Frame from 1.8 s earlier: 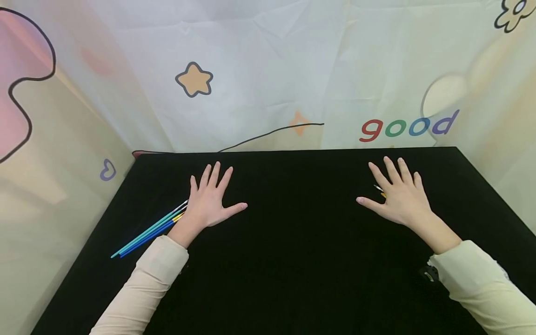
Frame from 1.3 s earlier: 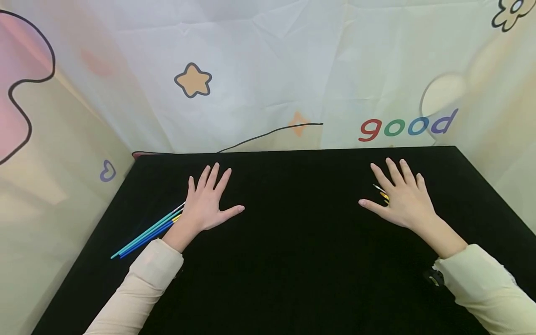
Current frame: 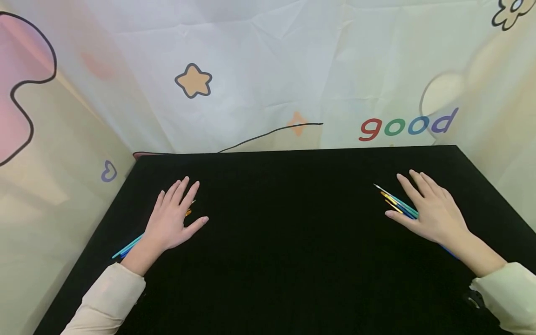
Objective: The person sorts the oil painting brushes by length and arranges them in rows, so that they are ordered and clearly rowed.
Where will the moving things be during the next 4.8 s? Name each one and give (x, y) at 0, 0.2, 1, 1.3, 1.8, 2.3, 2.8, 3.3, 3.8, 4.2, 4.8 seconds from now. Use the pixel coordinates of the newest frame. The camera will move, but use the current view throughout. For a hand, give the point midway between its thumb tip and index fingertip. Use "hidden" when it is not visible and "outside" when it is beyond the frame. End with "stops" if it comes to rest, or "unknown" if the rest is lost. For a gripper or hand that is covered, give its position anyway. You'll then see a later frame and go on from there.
short teal paintbrush: (142, 236) (142, 236) (142, 236) (142, 236) (142, 236) (142, 236) (142, 236) (142, 236) (142, 236) (156, 225) (155, 226)
left hand: (210, 198) (203, 200) (183, 208) (173, 210) (167, 217) (165, 221) (165, 224) (164, 227) (162, 226) stops
right hand: (387, 192) (388, 194) (397, 199) (398, 200) (402, 204) (406, 207) (405, 209) (410, 210) stops

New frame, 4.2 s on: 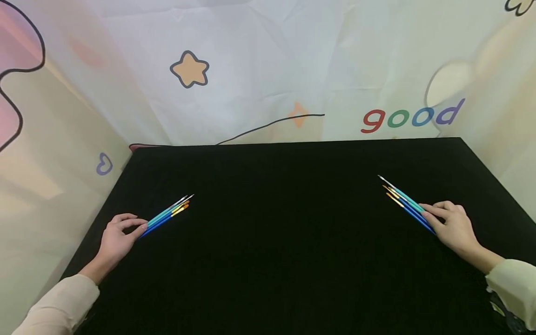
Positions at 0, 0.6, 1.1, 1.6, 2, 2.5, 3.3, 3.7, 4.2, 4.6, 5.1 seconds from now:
short teal paintbrush: (151, 222) (150, 223) (147, 213) (150, 203) (151, 203) (156, 202) (173, 209) (182, 208) (190, 206) (194, 203) (201, 197)
short teal paintbrush: (416, 205) (417, 205) (424, 205) (430, 199) (431, 196) (426, 196) (414, 198) (405, 197) (399, 198) (393, 196) (384, 192)
left hand: (158, 221) (158, 223) (155, 215) (158, 206) (160, 204) (167, 204) (185, 210) (194, 208) (202, 207) (207, 203) (214, 198)
right hand: (414, 207) (415, 208) (420, 207) (422, 200) (424, 197) (419, 199) (406, 200) (398, 200) (392, 201) (386, 199) (377, 194)

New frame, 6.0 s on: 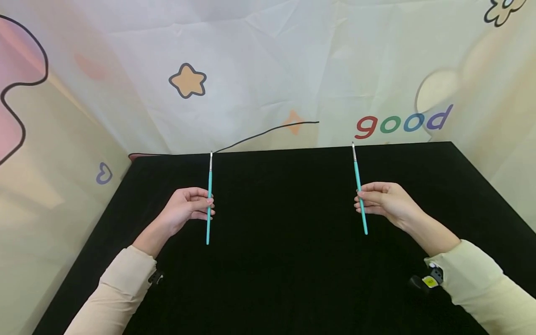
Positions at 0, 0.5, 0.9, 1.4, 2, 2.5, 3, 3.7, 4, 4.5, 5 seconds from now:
short teal paintbrush: (209, 196) (215, 189) (214, 179) (227, 180) (238, 176) (246, 174) (251, 174) (262, 174) (266, 175) (271, 175) (275, 177)
short teal paintbrush: (359, 188) (349, 184) (343, 178) (333, 175) (324, 171) (318, 171) (313, 170) (308, 169) stops
left hand: (220, 198) (224, 189) (224, 181) (235, 182) (246, 177) (253, 175) (258, 175) (266, 174) (270, 174) (275, 175) (278, 178)
right hand: (354, 190) (344, 186) (339, 181) (330, 178) (321, 175) (316, 174) (312, 173) (307, 172) stops

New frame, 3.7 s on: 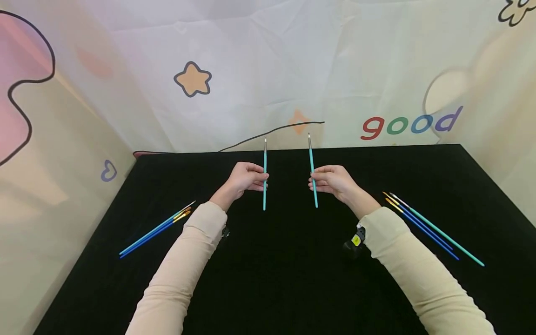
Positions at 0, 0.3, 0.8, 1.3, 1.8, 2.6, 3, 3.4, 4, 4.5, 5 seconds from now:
short teal paintbrush: (265, 174) (270, 175) (275, 175) (279, 177) (280, 181) (282, 186) stops
short teal paintbrush: (312, 170) (311, 171) (309, 171) (309, 173) (307, 176) (305, 182) (299, 183) (295, 183) (292, 184) stops
left hand: (270, 174) (274, 174) (279, 175) (282, 178) (284, 182) stops
right hand: (312, 173) (310, 173) (308, 174) (309, 176) (307, 178) (303, 183) (299, 184) (295, 183) (292, 185) stops

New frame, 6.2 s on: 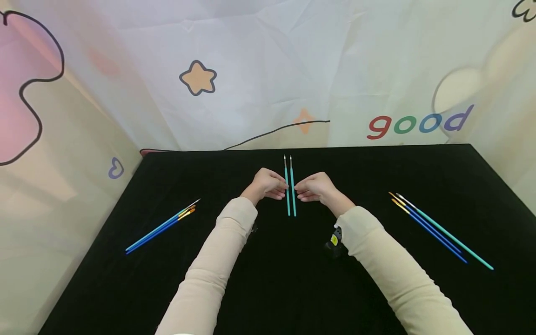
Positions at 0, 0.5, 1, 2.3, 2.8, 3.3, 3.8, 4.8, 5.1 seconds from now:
left hand: (289, 184) (291, 184) (288, 184) (284, 194) (281, 196) (276, 200) (272, 203) (253, 203) (249, 203)
right hand: (297, 186) (302, 186) (305, 187) (312, 192) (316, 194) (320, 195) (323, 197) (333, 200) (338, 199)

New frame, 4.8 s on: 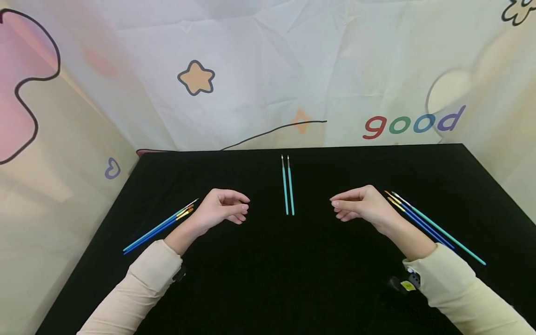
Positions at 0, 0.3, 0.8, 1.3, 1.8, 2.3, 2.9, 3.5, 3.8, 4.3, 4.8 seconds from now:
left hand: (252, 203) (248, 202) (240, 202) (231, 201) (225, 202) (214, 202) (204, 201) (191, 202) (184, 201) (175, 206) (175, 213)
right hand: (331, 198) (336, 197) (343, 199) (354, 198) (367, 197) (382, 195) (392, 198) (396, 199) stops

